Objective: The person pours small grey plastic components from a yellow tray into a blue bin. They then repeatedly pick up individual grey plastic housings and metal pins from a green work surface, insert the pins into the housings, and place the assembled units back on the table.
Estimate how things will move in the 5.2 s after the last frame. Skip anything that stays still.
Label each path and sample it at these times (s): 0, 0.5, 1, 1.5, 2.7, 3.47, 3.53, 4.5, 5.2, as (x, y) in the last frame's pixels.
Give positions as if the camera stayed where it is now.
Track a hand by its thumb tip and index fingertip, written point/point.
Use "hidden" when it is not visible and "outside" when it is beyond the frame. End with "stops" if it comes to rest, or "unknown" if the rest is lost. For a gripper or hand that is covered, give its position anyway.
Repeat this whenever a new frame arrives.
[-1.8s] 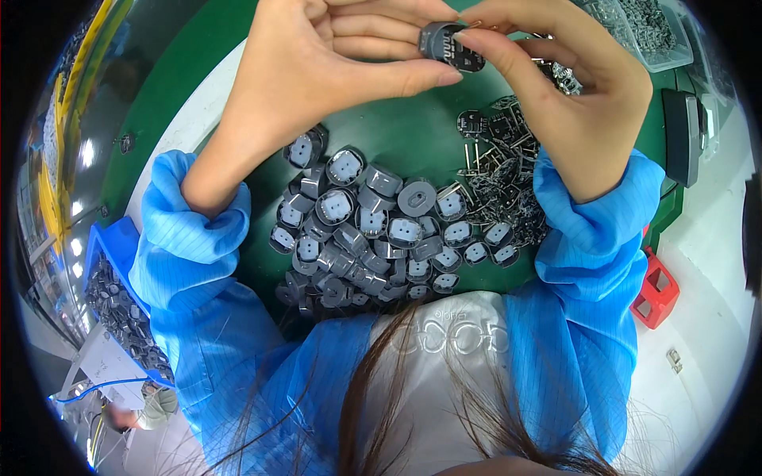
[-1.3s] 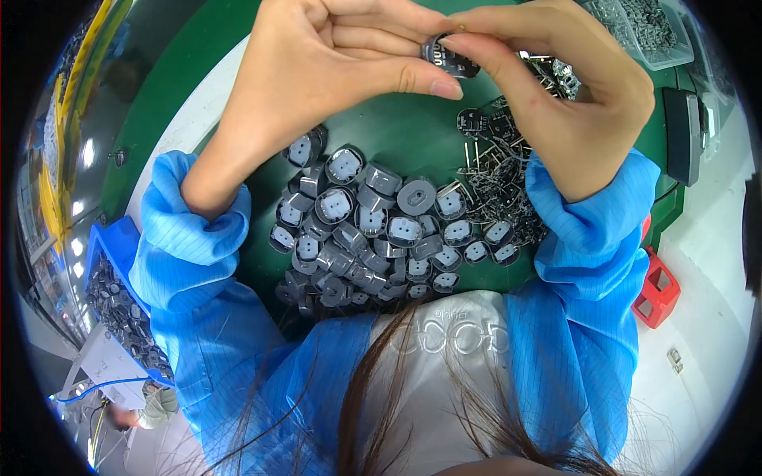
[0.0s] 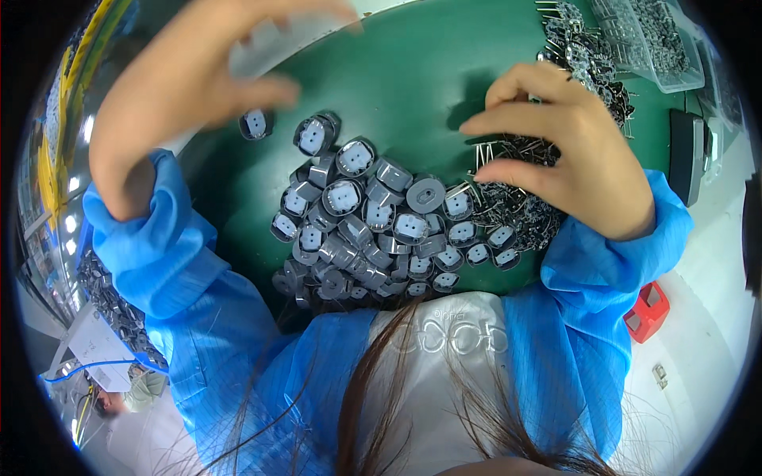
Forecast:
grey plastic housing: hidden hidden outside (485, 25) (483, 60) (480, 39) (477, 40) (479, 64) (492, 48)
round black circuit board with metal pins: hidden hidden hidden (496, 110) (549, 84) (500, 44) (498, 43) (495, 68) (532, 58)
grey plastic housing: (316, 134) (430, 48) (460, 41) stops
left hand: (273, 61)/(316, 22) (431, 75)/(441, 38) (476, 27)/outside (479, 61)/(502, 27) (476, 101)/(494, 60) (477, 80)/(496, 27) (478, 77)/(495, 25) (455, 90)/(473, 46) (463, 76)/(481, 35)
right hand: (493, 167)/(479, 125) (487, 121)/(483, 104) (488, 149)/(477, 118) (502, 104)/(504, 86) (579, 83)/(564, 74) (499, 72)/(494, 41) (502, 63)/(493, 31) (513, 61)/(508, 40) (517, 54)/(522, 27)

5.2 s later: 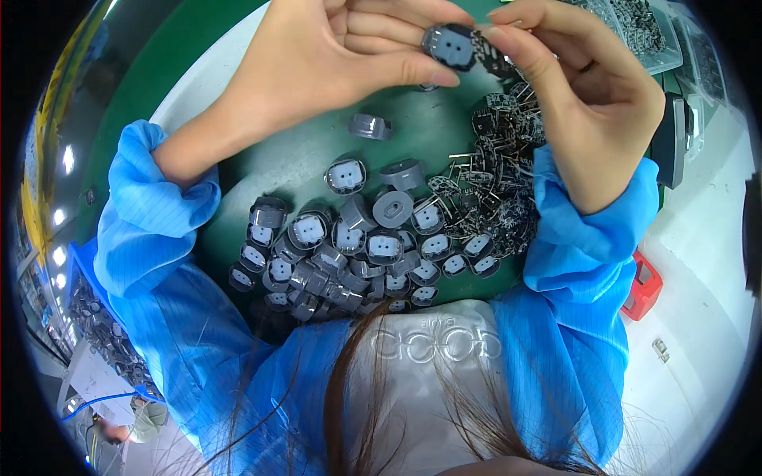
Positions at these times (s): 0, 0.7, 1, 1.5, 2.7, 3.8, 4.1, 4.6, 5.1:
grey plastic housing: (449, 46) (443, 59) (444, 59) (448, 63) hidden hidden hidden hidden hidden
round black circuit board with metal pins: (492, 54) (460, 63) (462, 64) (460, 68) hidden hidden hidden hidden hidden
grey plastic housing: (432, 84) (432, 84) (432, 84) (432, 84) (432, 84) (446, 67) (446, 72) (447, 83) (437, 75)
round black circuit board with metal pins: hidden hidden hidden hidden (498, 37) (513, 2) (458, 42) (471, 46) (459, 77)
left hand: (419, 81)/(436, 34) (419, 93)/(440, 48) (421, 90)/(440, 47) (417, 90)/(446, 54) (391, 50)/(427, 12) (407, 95)/(428, 37) (402, 100)/(426, 39) (424, 114)/(437, 62) (409, 107)/(426, 57)
right hand: (475, 51)/(477, 20) (458, 58)/(459, 23) (475, 55)/(466, 24) (458, 49)/outside (490, 40)/(481, 22) (466, 58)/(468, 8) (467, 80)/(441, 60) (471, 59)/(463, 36) (476, 68)/(465, 45)

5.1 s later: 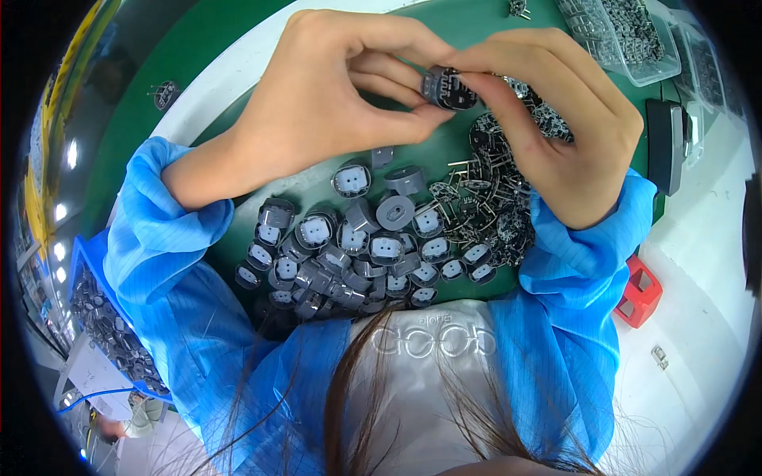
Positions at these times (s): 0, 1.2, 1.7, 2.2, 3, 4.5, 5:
grey plastic housing: (438, 86) (430, 31) hidden hidden hidden hidden hidden
round black circuit board with metal pins: (458, 89) (442, 33) hidden hidden hidden hidden hidden
grey plastic housing: hidden hidden hidden hidden hidden outside (474, 34)
round black circuit board with metal pins: hidden hidden hidden hidden outside (542, 40) (493, 37)
pile of grey plastic housings: (346, 258) (346, 258) (346, 258) (346, 258) (372, 215) (378, 194) (378, 194)
left hand: (412, 116)/(428, 68) (399, 36)/(414, 16) (223, 20)/outside (301, 344)/(181, 285) (354, 253)/(251, 110) (469, 13)/outside (443, 52)/(477, 11)
right hand: (475, 80)/(463, 60) (465, 47)/outside (499, 17)/outside (502, 6)/outside outside (538, 30)/(550, 36) (496, 53)/(495, 29)

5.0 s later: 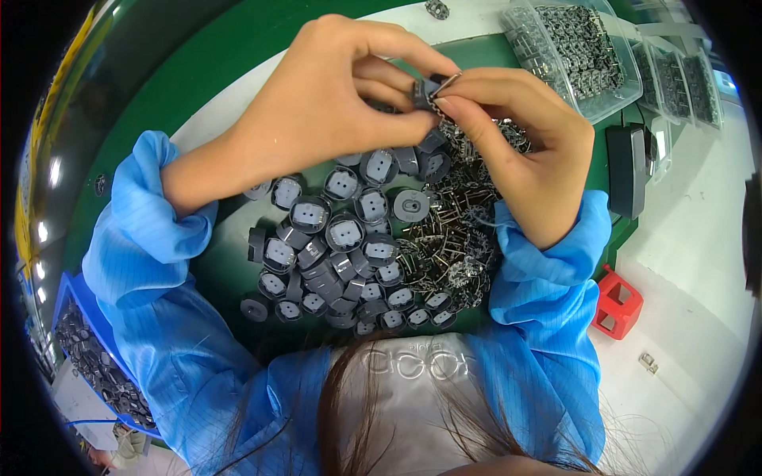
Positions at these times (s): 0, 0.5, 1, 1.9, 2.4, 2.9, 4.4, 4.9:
grey plastic housing: (426, 93) (442, 102) (443, 108) hidden hidden hidden hidden hidden
round black circuit board with metal pins: (442, 98) (458, 105) (458, 113) hidden hidden hidden hidden hidden
grey plastic housing: hidden hidden hidden (371, 110) (371, 110) (387, 121) (428, 117) (428, 103)
round black circuit board with metal pins: hidden hidden hidden hidden hidden (497, 128) (442, 123) (431, 116)
left hand: (397, 113)/(430, 68) (413, 130)/(438, 78) (414, 134)/(432, 83) (383, 20)/(384, 1) (367, 43)/(388, 16) (365, 136)/(396, 120) (393, 137)/(418, 99) (404, 135)/(418, 88)
right hand: (445, 114)/(443, 90) (471, 104)/(473, 84) (469, 104)/(469, 88) (467, 91)/(466, 43) (470, 168)/(477, 131) (480, 146)/(493, 135) (451, 101)/outside (437, 124)/(426, 60)

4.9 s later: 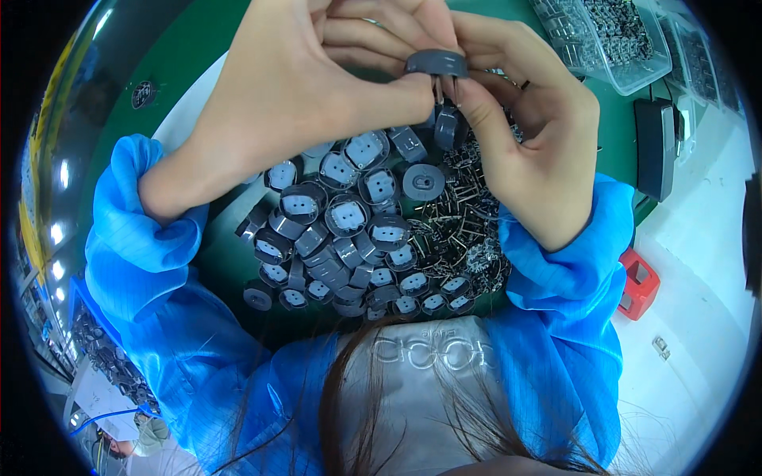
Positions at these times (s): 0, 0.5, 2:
grey plastic housing: hidden (362, 101) (434, 69)
round black circuit board with metal pins: hidden (483, 73) (454, 92)
left hand: (410, 101)/(423, 47) outside (412, 113)/(443, 59)
right hand: (449, 88)/(431, 14) (492, 73)/(508, 60) (474, 75)/(463, 44)

